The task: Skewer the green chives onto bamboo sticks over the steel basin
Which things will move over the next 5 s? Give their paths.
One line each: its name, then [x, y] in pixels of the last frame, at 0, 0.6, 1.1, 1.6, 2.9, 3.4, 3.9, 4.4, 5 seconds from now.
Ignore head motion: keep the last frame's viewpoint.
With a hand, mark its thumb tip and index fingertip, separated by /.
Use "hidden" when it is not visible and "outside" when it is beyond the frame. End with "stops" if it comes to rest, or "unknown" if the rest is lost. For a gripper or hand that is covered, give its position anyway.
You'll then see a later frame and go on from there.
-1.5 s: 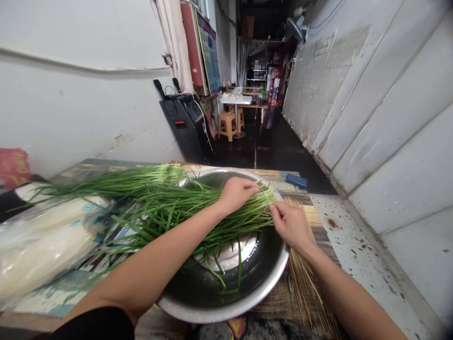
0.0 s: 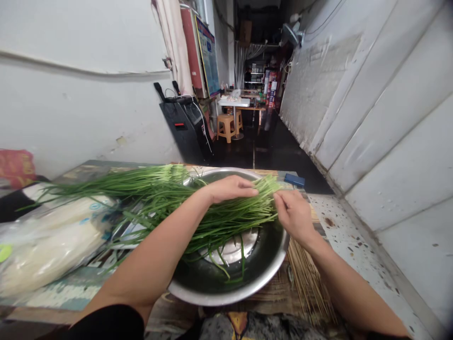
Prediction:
bunch of green chives: [237, 210] [247, 167] [232, 176] [213, 187] [234, 249] [235, 240] [239, 237] [240, 241] [238, 241]
left hand: [259, 193]/[261, 194] [229, 219]/[233, 209] [224, 219]/[231, 198] [173, 226]/[192, 202] [278, 222]/[264, 234] [259, 191]/[256, 193] [260, 192]/[261, 193] [261, 195]/[263, 191] [260, 197]/[263, 193]
right hand: [275, 195]/[275, 206] [281, 137]/[282, 145] unknown

